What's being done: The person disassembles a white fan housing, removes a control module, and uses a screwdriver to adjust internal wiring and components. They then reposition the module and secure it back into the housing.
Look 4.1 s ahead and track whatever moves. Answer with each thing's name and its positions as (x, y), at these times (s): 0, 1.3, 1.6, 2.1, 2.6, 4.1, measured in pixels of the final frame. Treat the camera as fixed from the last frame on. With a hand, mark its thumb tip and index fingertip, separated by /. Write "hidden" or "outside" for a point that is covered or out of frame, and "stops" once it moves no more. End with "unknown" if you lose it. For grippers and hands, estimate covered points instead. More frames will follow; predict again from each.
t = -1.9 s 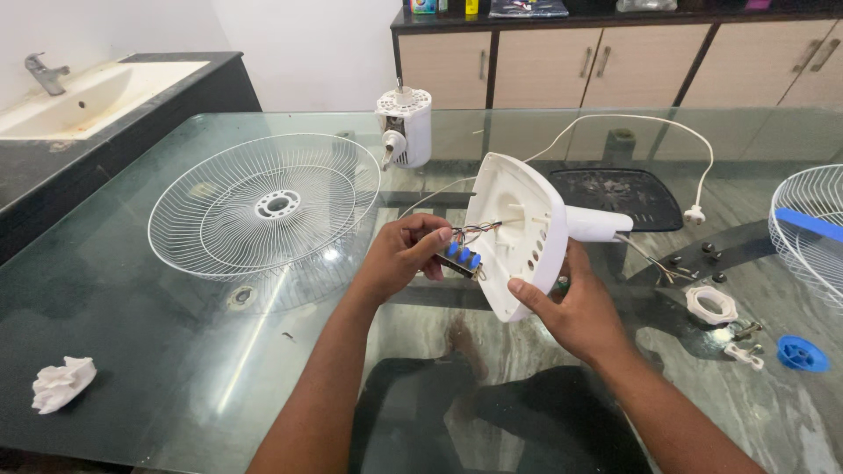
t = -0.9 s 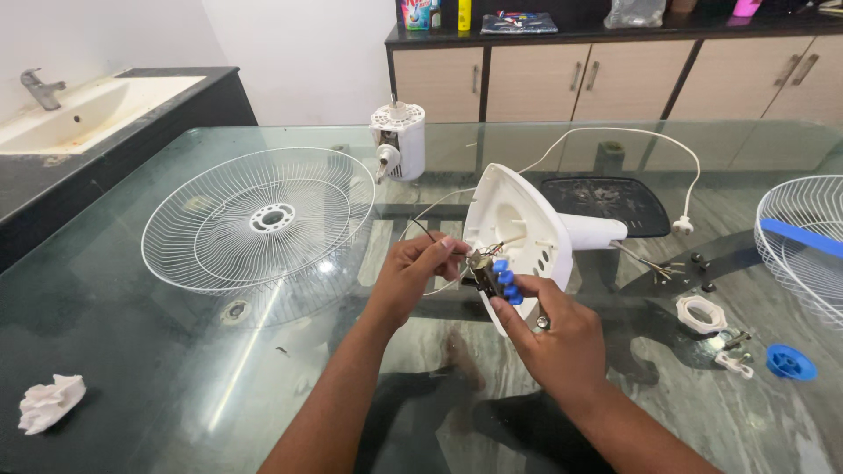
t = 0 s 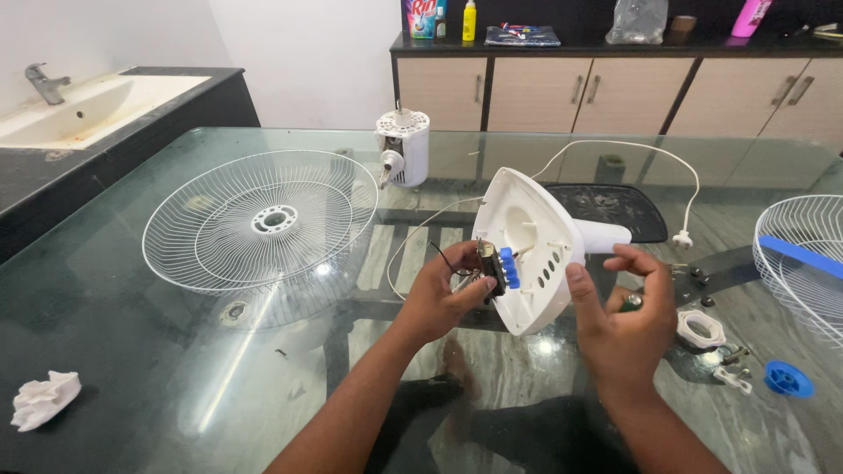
white plastic fan base housing: (529, 248) (476, 267) (475, 266) (474, 267) (472, 270) (475, 274)
switch module with blue buttons: (498, 269) (498, 271) (498, 272) (497, 272) (498, 277) (503, 286)
green-handled screwdriver: (631, 303) (569, 304) (567, 303) (564, 304) (561, 310) (570, 309)
left hand: (491, 287)/(489, 252) (501, 282)/(484, 258) (506, 282)/(485, 259) (505, 284)/(484, 259) (506, 285)/(483, 261) (512, 297)/(499, 280)
right hand: (569, 271)/(613, 251) (534, 290)/(530, 278) (531, 290)/(525, 279) (528, 292)/(524, 281) (524, 295)/(522, 286) (529, 318)/(529, 277)

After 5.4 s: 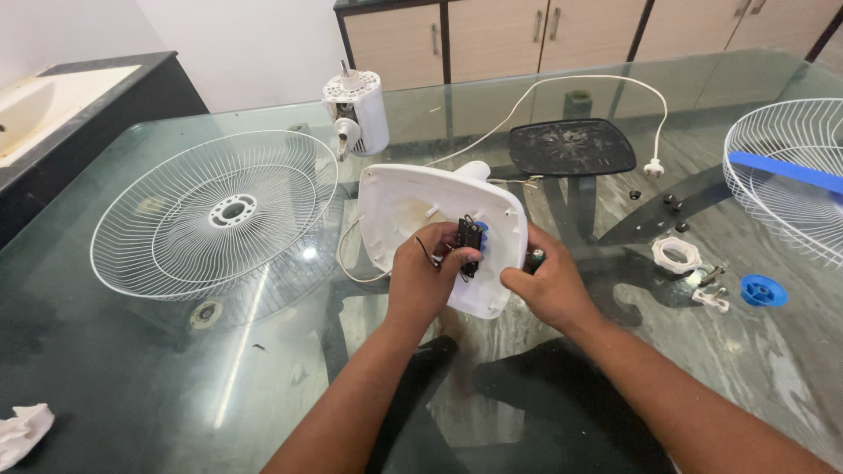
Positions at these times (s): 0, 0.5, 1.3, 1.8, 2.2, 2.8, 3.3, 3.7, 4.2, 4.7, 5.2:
white plastic fan base housing: (444, 233) (442, 230) (443, 229) (440, 231) (479, 229) (491, 218) stops
switch module with blue buttons: (470, 245) (471, 246) (471, 245) (469, 243) (456, 248) (367, 204) (383, 254) hidden hidden hidden hidden
black box capacitor: hidden hidden hidden hidden (425, 289) (425, 289) (425, 289) (425, 289) (442, 260) (458, 257) (453, 216)
green-handled screwdriver: (535, 259) (523, 267) (523, 266) (522, 266) (575, 234) (591, 220) (584, 221) (591, 222) (585, 222) stops
left hand: (479, 255)/(460, 231) (480, 251)/(456, 231) (464, 263)/(459, 230) (471, 266)/(457, 244) (449, 270)/(448, 236) (366, 215)/(339, 191) (366, 228)/(321, 212) (405, 318)/(428, 287) (418, 274)/(434, 270) (444, 275)/(457, 242) (454, 234)/(437, 204)
right hand: (506, 275)/(496, 235) (498, 278)/(493, 238) (500, 279)/(497, 263) (496, 259)/(498, 246) (550, 225)/(547, 220) (566, 216)/(561, 213) (562, 216)/(558, 212) (566, 216)/(565, 212) (564, 217)/(562, 210) stops

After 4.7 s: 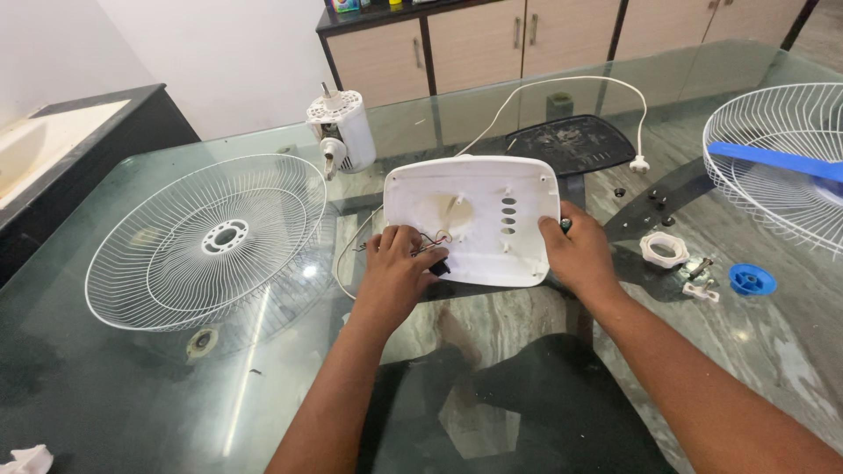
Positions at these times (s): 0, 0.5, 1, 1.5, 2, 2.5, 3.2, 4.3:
white plastic fan base housing: (472, 221) (469, 224) (460, 228) (442, 242) (445, 243) (446, 241) (444, 240) (439, 236)
black box capacitor: (437, 266) (423, 228) (452, 240) (425, 235) (428, 236) (432, 236) (440, 235) (437, 229)
green-handled screwdriver: (565, 224) (564, 223) (557, 226) (535, 243) (540, 241) (541, 240) (542, 240) hidden
left hand: (433, 283)/(443, 249) (437, 243)/(419, 215) (454, 252)/(447, 234) (431, 246)/(422, 225) (431, 248)/(422, 231) (439, 251)/(428, 219) (435, 248)/(428, 218) (433, 246)/(425, 215)
right hand: (546, 217)/(542, 214) (543, 217)/(540, 214) (536, 220)/(535, 214) (516, 240)/(514, 225) (520, 239)/(516, 226) (521, 240)/(516, 219) (500, 247)/(512, 218) (652, 206)/(645, 197)

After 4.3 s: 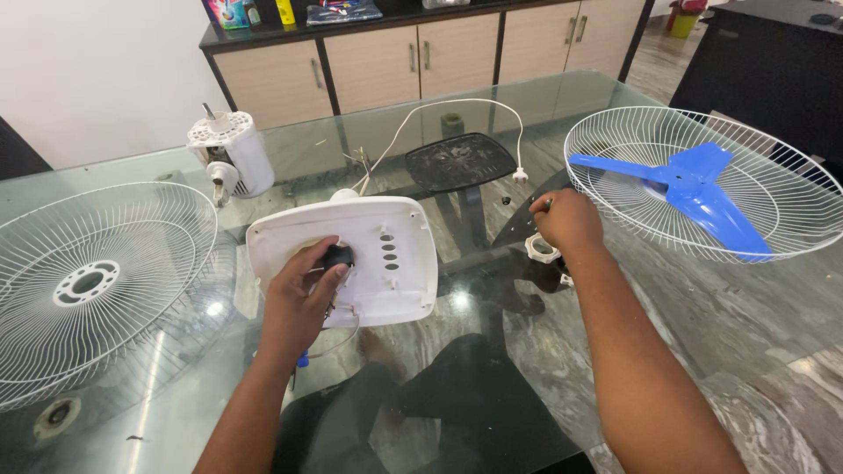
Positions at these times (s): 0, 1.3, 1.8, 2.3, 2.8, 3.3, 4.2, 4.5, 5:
black box capacitor: (337, 257) (336, 258) (346, 262) (369, 274) (369, 280) (371, 283) (372, 284) stops
green-handled screwdriver: hidden hidden (460, 261) (425, 289) (418, 297) (422, 296) (429, 290) stops
left hand: (344, 272)/(334, 241) (344, 272)/(337, 242) (355, 272)/(333, 237) (385, 288)/(369, 259) (385, 293)/(373, 263) (384, 297)/(372, 270) (385, 298)/(372, 272) (383, 298)/(372, 272) (391, 304)/(373, 274)
right hand: (541, 216)/(535, 209) (529, 223)/(524, 216) (423, 231)/(427, 220) (386, 270)/(389, 257) (381, 281)/(378, 270) (392, 291)/(379, 278) (390, 286)/(389, 274) (386, 284)/(389, 266) (385, 285)/(384, 268)

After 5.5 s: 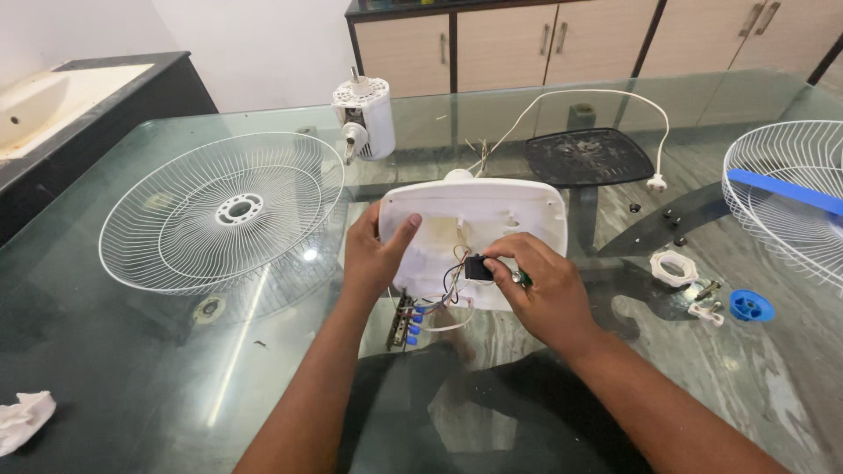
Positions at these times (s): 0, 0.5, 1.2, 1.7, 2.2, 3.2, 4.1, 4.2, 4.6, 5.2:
white plastic fan base housing: (473, 242) (505, 258) (500, 255) (500, 254) (502, 252) (505, 251) (505, 251) (505, 251) (500, 249) (484, 241)
black box capacitor: (478, 269) (488, 263) (496, 258) (492, 257) (496, 254) (500, 259) (494, 257) (495, 257) (497, 240) (497, 240)
green-handled screwdriver: (522, 278) (529, 270) (536, 262) (539, 259) (544, 257) (541, 269) (540, 262) (542, 261) (598, 256) (538, 266)
left hand: (416, 216)/(406, 206) (440, 228)/(433, 220) (437, 228)/(428, 220) (438, 229)/(430, 223) (441, 233)/(435, 227) (442, 232)/(437, 230) (441, 232)/(436, 228) (439, 231)/(434, 229) (435, 226)/(427, 224) (417, 219)/(408, 218)
right hand: (487, 267)/(491, 252) (493, 259)/(497, 247) (504, 251)/(506, 243) (502, 253)/(503, 246) (504, 247)/(503, 250) (508, 258)/(506, 241) (505, 252)/(516, 247) (504, 254)/(515, 247) (570, 233)/(543, 227) (518, 260)/(520, 246)

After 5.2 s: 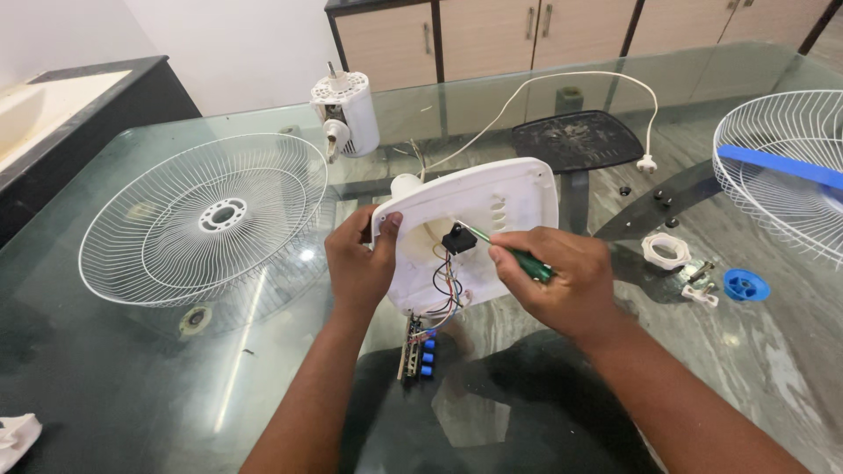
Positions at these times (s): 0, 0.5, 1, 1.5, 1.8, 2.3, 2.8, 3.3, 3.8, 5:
green-handled screwdriver: (516, 257) (505, 262) (501, 261) (498, 261) (495, 255) (492, 242) (494, 244) (496, 243) (499, 241) (499, 237)

